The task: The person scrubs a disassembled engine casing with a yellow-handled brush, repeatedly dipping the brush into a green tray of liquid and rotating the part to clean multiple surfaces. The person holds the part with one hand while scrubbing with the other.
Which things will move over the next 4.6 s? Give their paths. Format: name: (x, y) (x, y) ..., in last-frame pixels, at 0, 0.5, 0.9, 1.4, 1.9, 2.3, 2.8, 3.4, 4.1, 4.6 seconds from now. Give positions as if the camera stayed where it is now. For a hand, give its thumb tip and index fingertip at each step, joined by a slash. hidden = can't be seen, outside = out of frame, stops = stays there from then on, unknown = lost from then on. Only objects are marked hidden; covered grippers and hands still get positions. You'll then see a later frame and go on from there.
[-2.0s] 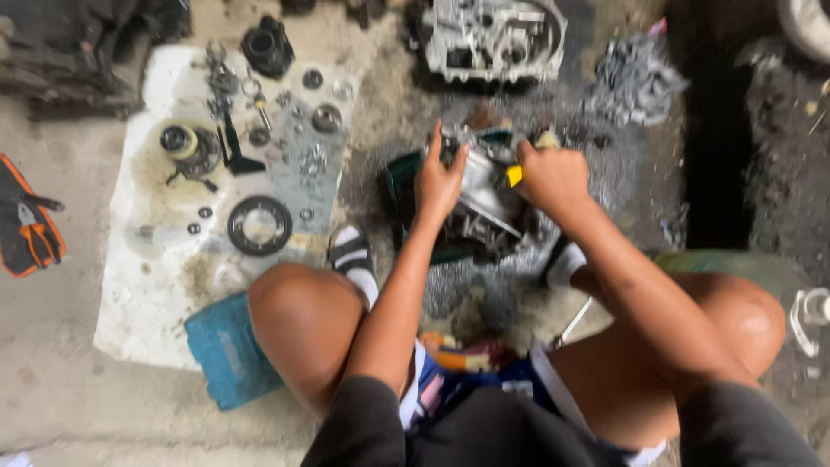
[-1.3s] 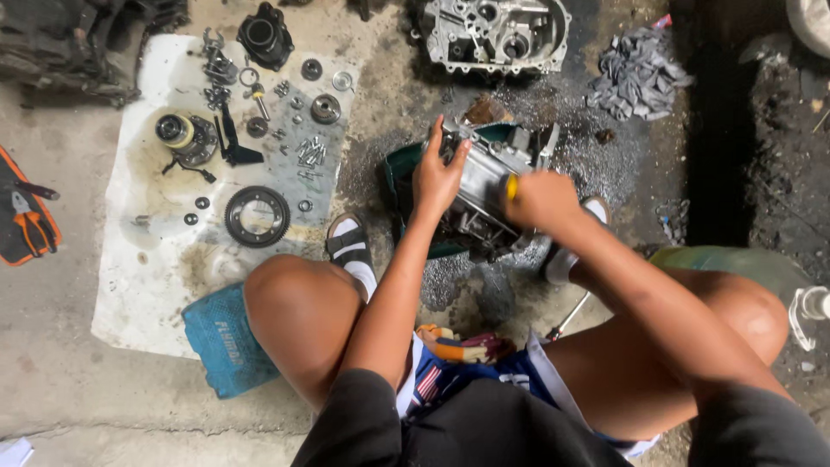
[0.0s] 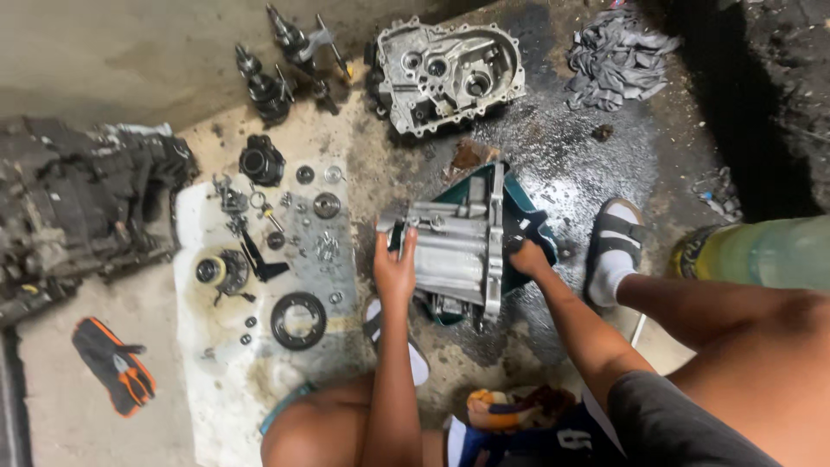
silver ribbed engine casing: (451, 252) (460, 255) (463, 250) (451, 256) (453, 254) (447, 253) (446, 253) (450, 246) (465, 250) (468, 247)
yellow-handled brush: (515, 246) (528, 235) (553, 178) (504, 200) (490, 190) (492, 188) (490, 193) (513, 179) (510, 196) (511, 188)
left hand: (413, 232)/(383, 214) (421, 231)/(392, 211) (427, 216)/(400, 207) (416, 221)/(383, 201) (415, 221)/(391, 204) (411, 221)/(397, 214) (409, 221)/(399, 213) (414, 216)/(391, 209) (425, 217)/(390, 198) (430, 212)/(392, 195)
right hand: (499, 245)/(504, 235) (507, 238)/(506, 246) (528, 195)/(523, 191) (489, 205)/(490, 204) (484, 208)/(480, 191) (476, 202)/(478, 194) (469, 215)/(476, 205) (488, 189)/(494, 179) (481, 208)/(494, 206) (493, 201)/(493, 191)

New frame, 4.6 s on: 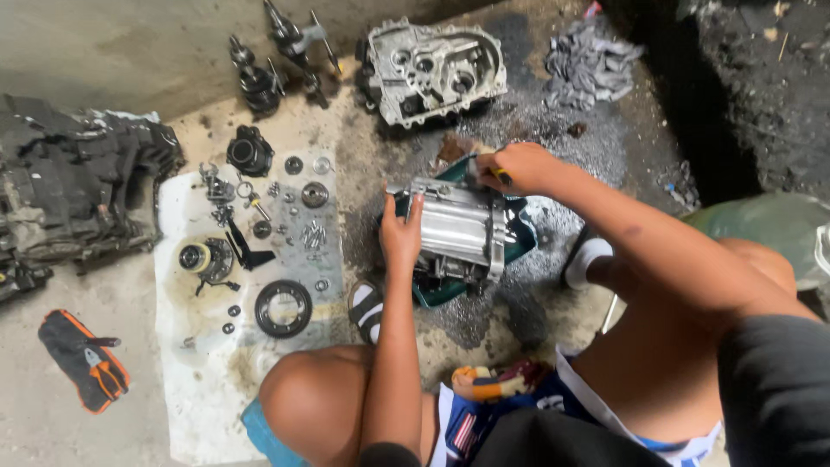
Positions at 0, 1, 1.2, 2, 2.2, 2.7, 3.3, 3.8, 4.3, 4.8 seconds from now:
silver ribbed engine casing: (455, 230) (459, 230) (458, 238) (455, 236) (454, 224) (451, 201) (437, 206) (432, 215) (432, 219) (414, 232)
yellow-handled brush: (495, 171) (488, 166) (459, 193) (474, 222) (494, 203) (548, 162) (525, 233) (505, 232) (504, 235) (495, 230)
left hand: (420, 195)/(382, 180) (418, 198)/(391, 184) (419, 195)/(395, 178) (421, 191)/(403, 174) (404, 191)/(385, 184) (415, 190)/(396, 208) (422, 214)/(391, 212) (411, 231)/(383, 225) (400, 229)/(381, 222) (387, 245)/(369, 244)
right hand: (479, 183)/(479, 175) (466, 175)/(463, 173) (441, 202)/(435, 176) (485, 225)/(459, 202) (499, 217)/(486, 207) (523, 153)/(524, 143) (514, 219)/(516, 212) (489, 219)/(490, 209) (495, 220)/(488, 208) (479, 221)/(485, 211)

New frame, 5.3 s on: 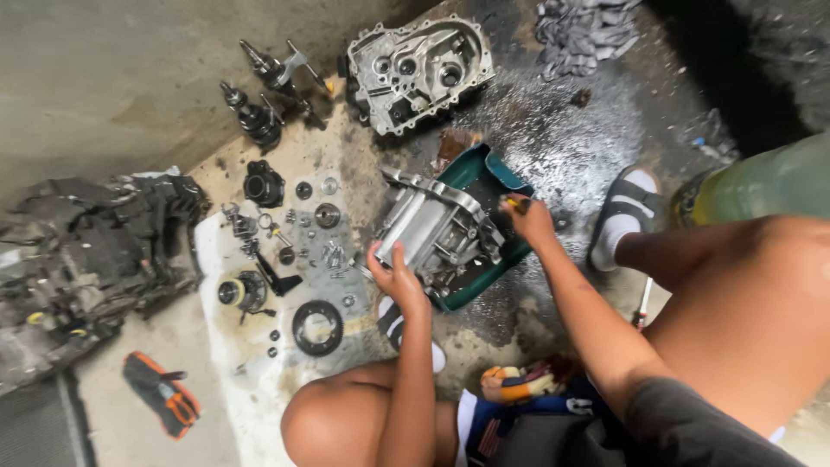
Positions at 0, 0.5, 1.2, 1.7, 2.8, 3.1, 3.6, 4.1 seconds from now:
silver ribbed engine casing: (431, 230) (431, 207) (437, 216) (440, 213) (425, 222) (420, 218) (426, 216) (434, 218)
yellow-handled brush: (514, 204) (495, 193) (477, 195) (484, 194) (459, 199) (463, 210) stops
left hand: (396, 244)/(382, 242) (407, 222)/(391, 220) (416, 227)/(403, 220) (418, 227)/(406, 220) (398, 236)/(388, 229) (392, 237)/(383, 228) (401, 233)/(393, 225) (408, 227)/(401, 218)
right hand: (493, 194)/(500, 186) (472, 203)/(474, 184) (462, 207)/(478, 197) (470, 210)/(492, 205) (451, 228)/(467, 217) (449, 218)/(467, 213) (448, 226)/(465, 217) (457, 230)/(475, 220)

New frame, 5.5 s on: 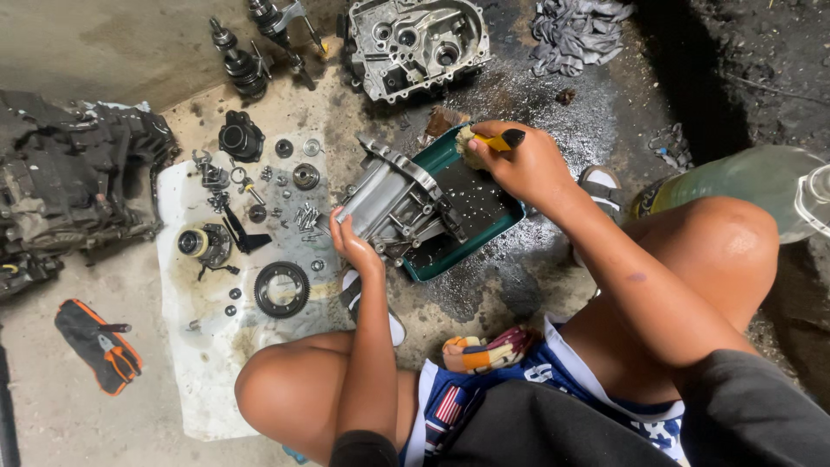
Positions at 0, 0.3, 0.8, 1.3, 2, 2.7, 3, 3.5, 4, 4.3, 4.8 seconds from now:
silver ribbed engine casing: (393, 204) (398, 201) (397, 203) (398, 195) (408, 190) (405, 192) (406, 188) (429, 185) (438, 182) (442, 186) (425, 188)
yellow-handled brush: (492, 141) (491, 145) (489, 149) (477, 183) (478, 196) (483, 208) (477, 194) (463, 167) (476, 165) (476, 163) (489, 165)
left hand: (346, 217)/(343, 206) (352, 217)/(349, 206) (349, 215)/(345, 204) (352, 207)/(348, 198) (370, 201)/(364, 192) (364, 200)/(360, 191) (364, 199)/(360, 191) (406, 189)/(397, 177) (414, 182)/(402, 169) (419, 186)/(410, 174) (397, 183)/(387, 173)
right hand: (471, 145)/(474, 130) (471, 150)/(475, 134) (472, 152)/(473, 137) (490, 206)/(455, 177) (492, 211)/(461, 186) (500, 211)/(469, 188) (474, 202)/(470, 185) (456, 193)/(481, 186) (469, 191)/(486, 179) (470, 199)/(487, 189) (469, 192)/(484, 185)

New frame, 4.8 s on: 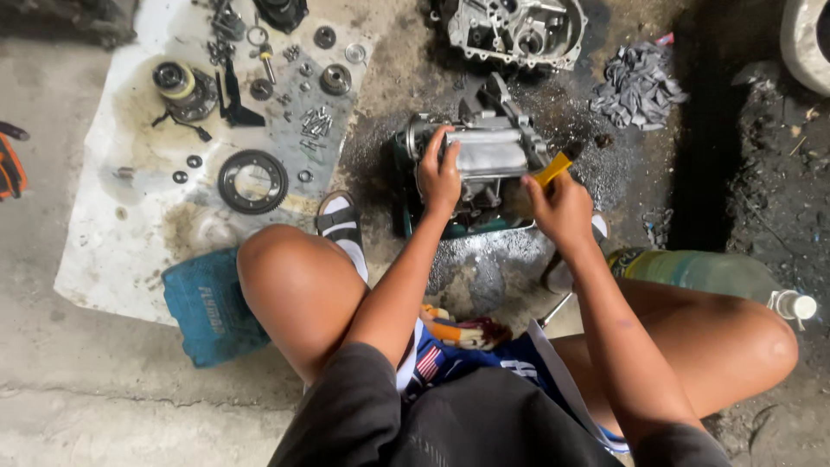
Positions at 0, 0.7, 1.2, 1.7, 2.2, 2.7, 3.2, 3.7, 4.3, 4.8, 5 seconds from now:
silver ribbed engine casing: (482, 158) (476, 157) (470, 146) (451, 154) (449, 156) (454, 159) (447, 154) (453, 158) (453, 157) (457, 157) (460, 156)
yellow-handled brush: (551, 169) (541, 156) (492, 221) (480, 223) (475, 220) (472, 221) (469, 227) (478, 220) (487, 215) (491, 213) (493, 207)
left hand: (459, 139)/(453, 125) (450, 143)/(443, 129) (430, 134)/(427, 121) (405, 143)/(406, 131) (405, 141)/(407, 130) (405, 142)/(408, 130) (401, 143)/(404, 130) (406, 144)/(408, 131) (406, 143)/(410, 132) (413, 145)/(416, 134) (416, 145)/(419, 133)
right hand: (520, 183)/(534, 184) (506, 175)/(520, 178) (483, 215)/(495, 205) (473, 221)/(480, 205) (467, 220)/(473, 207) (467, 221)/(472, 207) (466, 219)/(477, 200) (470, 218)/(477, 208) (479, 211)/(487, 198) stops

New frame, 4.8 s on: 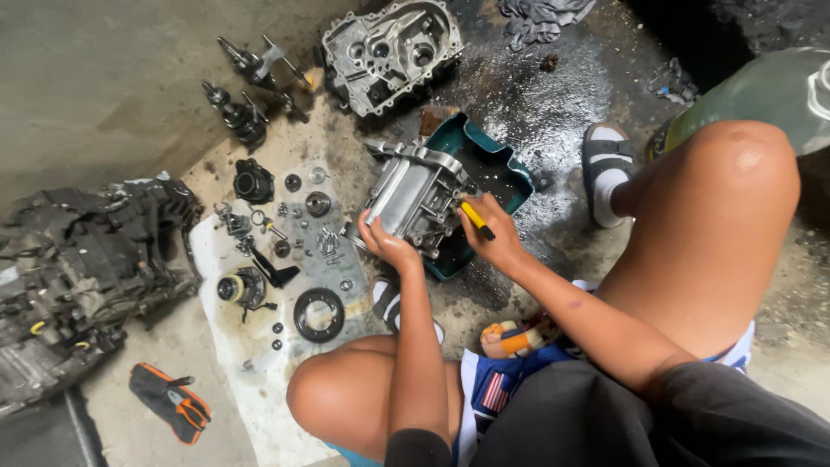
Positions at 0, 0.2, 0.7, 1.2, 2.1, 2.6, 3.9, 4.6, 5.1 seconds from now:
silver ribbed engine casing: (414, 196) (414, 194) (413, 199) (411, 201) (411, 198) (414, 203) (412, 187) (418, 180) (423, 173)
yellow-handled brush: (472, 215) (472, 208) (469, 214) (464, 212) (471, 228) (507, 197) (468, 237) (467, 223) (466, 217)
left hand: (373, 217)/(371, 206) (374, 216)/(372, 205) (370, 221)/(367, 209) (368, 224)/(364, 213) (370, 222)/(368, 212) (371, 231)/(368, 221) (374, 218)/(370, 208) (381, 208)/(373, 199) (396, 198)/(386, 189)
right hand: (464, 219)/(464, 201) (466, 216)/(463, 200) (461, 218)/(460, 207) (457, 217)/(455, 207) (464, 232)/(467, 224) (496, 198)/(508, 193) (461, 239)/(454, 223) (470, 234)/(452, 214) (479, 232)/(459, 209)

